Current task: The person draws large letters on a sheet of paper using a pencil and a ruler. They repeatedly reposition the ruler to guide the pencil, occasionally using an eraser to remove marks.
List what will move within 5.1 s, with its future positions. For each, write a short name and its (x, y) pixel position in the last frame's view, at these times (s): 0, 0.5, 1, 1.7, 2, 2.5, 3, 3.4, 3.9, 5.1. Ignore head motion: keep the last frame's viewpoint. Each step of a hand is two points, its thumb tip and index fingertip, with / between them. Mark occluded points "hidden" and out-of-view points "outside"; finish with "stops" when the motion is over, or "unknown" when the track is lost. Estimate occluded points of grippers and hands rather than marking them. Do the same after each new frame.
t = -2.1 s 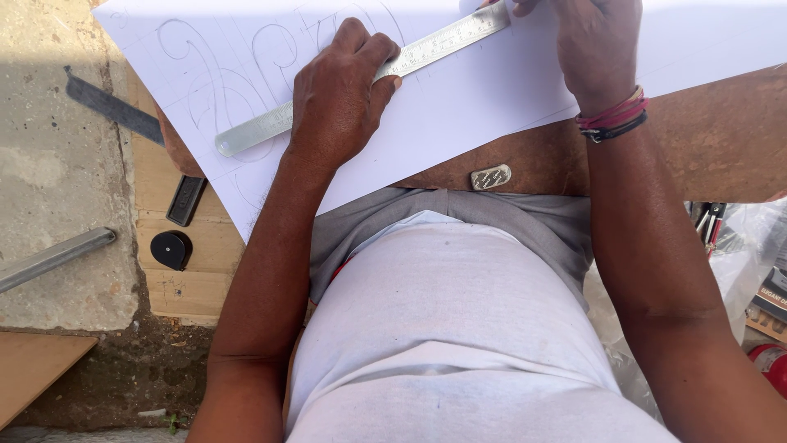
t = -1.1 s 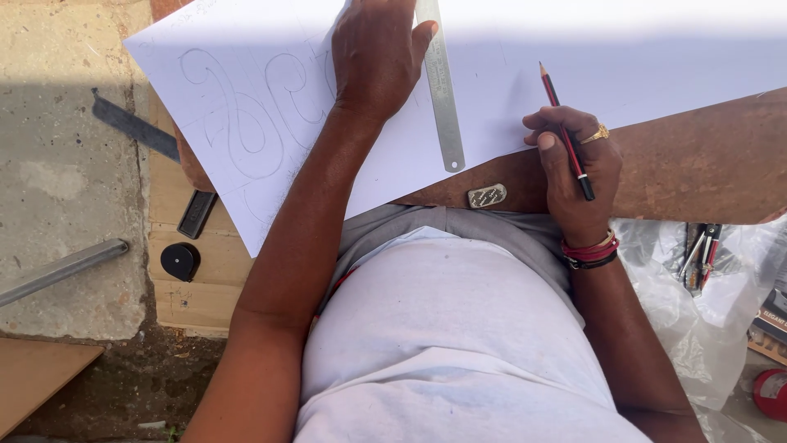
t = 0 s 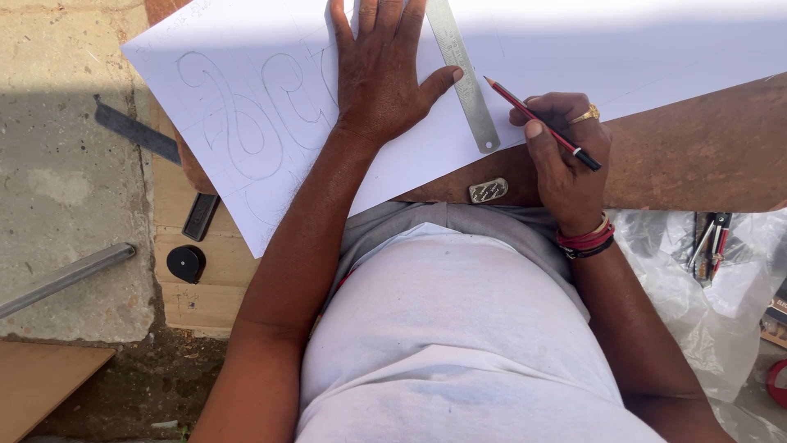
steel ruler: (457, 59) (461, 59) (460, 59) (461, 59) (460, 59) (460, 59) (460, 61) (444, 67) stops
red and black pencil: (542, 123) (531, 119) (529, 121) (525, 105) (514, 79) (513, 73) (511, 79) (559, 108) (552, 87) (529, 107)
left hand: (457, 74)/outside (460, 73)/outside (460, 74)/outside (461, 73)/outside (461, 74)/outside (461, 73)/outside (460, 74)/outside (447, 86)/outside (446, 79)/(407, 2) (446, 79)/(407, 4)
right hand: (533, 115)/(532, 107) (517, 118)/(521, 103) (512, 120)/(517, 105) (508, 102)/(516, 87) (495, 80)/(505, 70) (499, 78)/(502, 61) (500, 85)/(504, 67) (538, 104)/(544, 97) (530, 88)/(533, 79) (505, 107)/(511, 94)

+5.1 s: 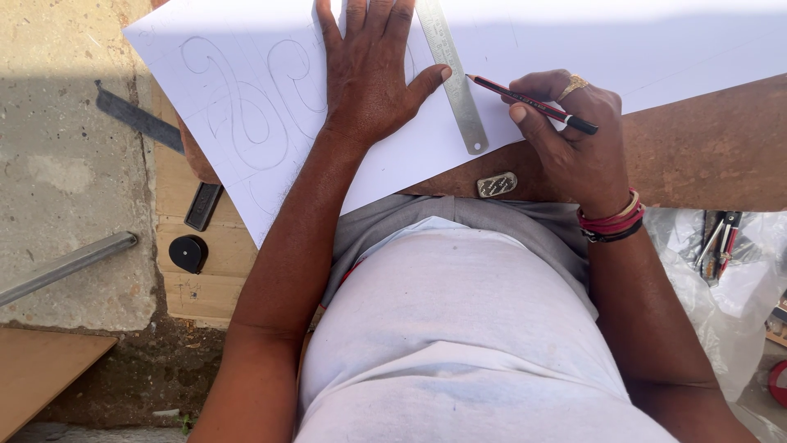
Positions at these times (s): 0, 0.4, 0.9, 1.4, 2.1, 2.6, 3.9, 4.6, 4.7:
steel ruler: (448, 62) (398, 67) (325, 17) (297, 54) (301, 73) (293, 79) (281, 85) stops
red and black pencil: (531, 103) (569, 80) (519, 104) (522, 47) outside (527, 32) outside outside outside
left hand: (446, 74)/outside (399, 80)/outside (318, 59)/(317, 20) (281, 91)/(270, 54) (294, 62)/(298, 54) (280, 49)/(290, 34) (268, 25)/(290, 31) stops
right hand: (506, 103)/(512, 90) (547, 85)/(542, 71) (489, 135)/(502, 98) (496, 64)/(499, 40) outside (510, 40)/(504, 18) outside outside outside

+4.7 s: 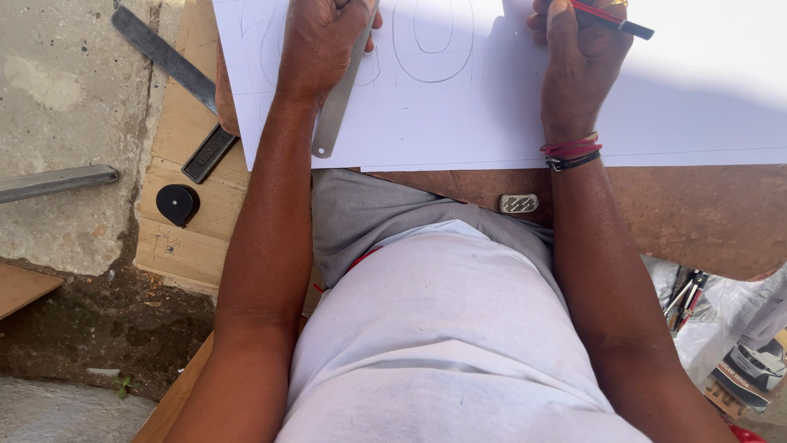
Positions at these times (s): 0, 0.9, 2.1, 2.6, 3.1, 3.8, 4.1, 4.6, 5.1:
steel ruler: (350, 55) (351, 57) (352, 61) (351, 62) (354, 54) (345, 55) (296, 43) (140, 70) (266, 210)
red and black pencil: (598, 14) (601, 13) (594, 16) (580, 15) (599, 4) (605, 9) (590, 24) (592, 49) (619, 112)
left hand: outside/(378, 5) outside/(377, 5) outside/(379, 10) outside/(379, 13) (365, 3)/(376, 15) outside/(367, 11) outside (160, 77)/(144, 61) (278, 142)/(270, 129)
right hand: (563, 2)/outside outside (560, 4)/(547, 4) (560, 12)/(547, 8) (567, 3)/(559, 1) (571, 4)/(559, 1) (579, 20)/outside (571, 50)/(575, 34) (600, 110)/(602, 86)

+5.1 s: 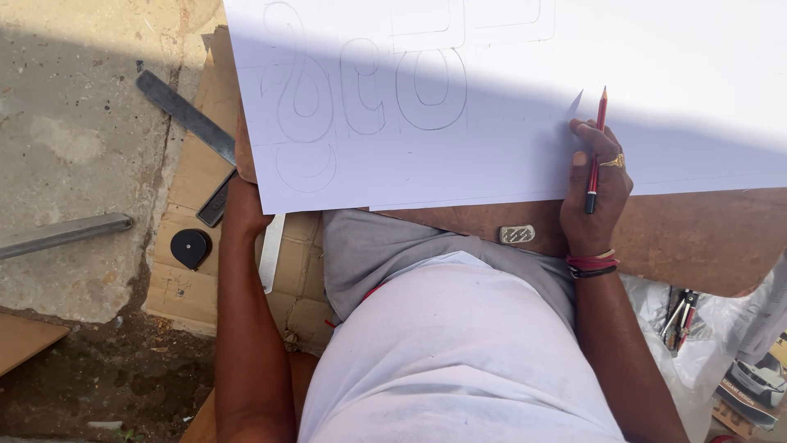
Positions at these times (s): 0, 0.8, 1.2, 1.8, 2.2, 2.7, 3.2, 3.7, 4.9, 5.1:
steel ruler: (272, 249) (282, 257) (288, 259) (290, 249) (286, 248) (291, 254) (286, 262) stops
red and black pencil: (598, 150) (580, 156) (588, 156) (640, 186) (584, 216) (586, 217) (643, 177) (670, 174) (572, 64) (563, 59)
eraser in patterned sleeve: (516, 234) (516, 234) (516, 234) (516, 234) (516, 234) (532, 234) (577, 186) (602, 181) (530, 64) (528, 55)
large white paper sheet: (516, 86) (516, 86) (516, 86) (516, 86) (516, 86) (516, 86) (516, 86) (516, 86) (512, 118) (519, 115)
left hand: (284, 184)/(275, 172) (294, 184)/(288, 177) (298, 185)/(289, 192) (292, 187)/(286, 191) (285, 187)/(285, 172) (289, 189)/(283, 182) (239, 146)/(246, 142) (258, 182)/(233, 143) (454, 116)/(441, 50) (464, 117)/(451, 45)
right hand: (580, 149)/(580, 127) (553, 157)/(559, 143) (558, 156)/(570, 139) (611, 180)/(607, 177) (520, 249)/(542, 213) (527, 248)/(542, 225) (563, 195)/(591, 186) (594, 193)/(614, 178) (526, 75)/(538, 61) (529, 65)/(534, 55)

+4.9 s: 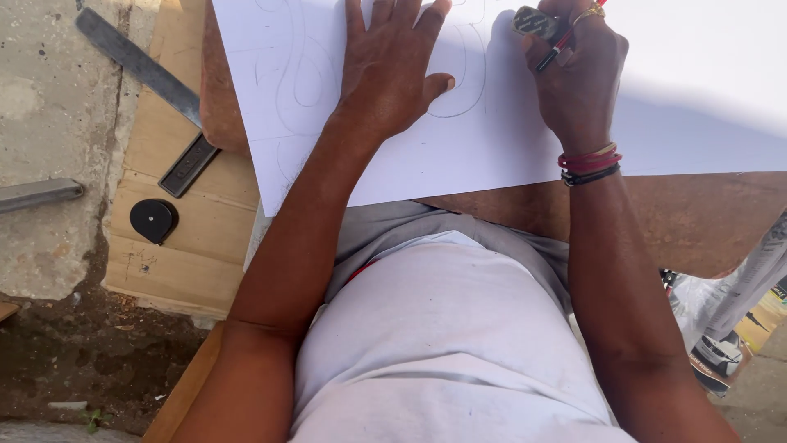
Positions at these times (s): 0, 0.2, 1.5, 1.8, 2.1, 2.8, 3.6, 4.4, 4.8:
red and black pencil: (575, 27) (565, 23) (574, 9) (626, 16) (631, 21) (657, 17) outside outside outside
eraser in patterned sleeve: (536, 22) (534, 13) (516, 28) (568, 23) (574, 25) (596, 23) outside outside outside
large white paper sheet: (516, 80) (520, 79) (549, 63) stops
right hand: (527, 38)/(541, 22) (529, 27)/(536, 16) (505, 39)/(523, 21) (556, 31)/(575, 19) (564, 29)/(579, 22) (585, 27)/(604, 18) outside outside outside

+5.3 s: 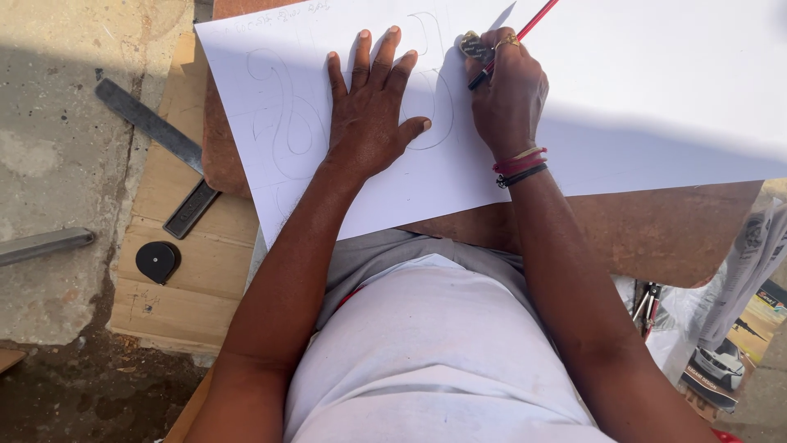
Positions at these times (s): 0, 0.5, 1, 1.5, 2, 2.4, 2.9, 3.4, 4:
red and black pencil: (521, 34) (521, 36) (502, 34) (589, 49) (571, 53) (570, 73) (538, 87) (504, 42) (495, 31)
eraser in patterned sleeve: (476, 47) (480, 47) (461, 53) (539, 54) (521, 63) (520, 87) (492, 108) (464, 58) (463, 37)
right hand: (471, 58)/(485, 45) (476, 55)/(490, 42) (457, 63)/(471, 49) (530, 58)/(547, 51) (516, 75)/(531, 62) (516, 96)/(530, 80) (489, 119)/(500, 100) (461, 69)/(472, 53) (465, 46)/(474, 30)

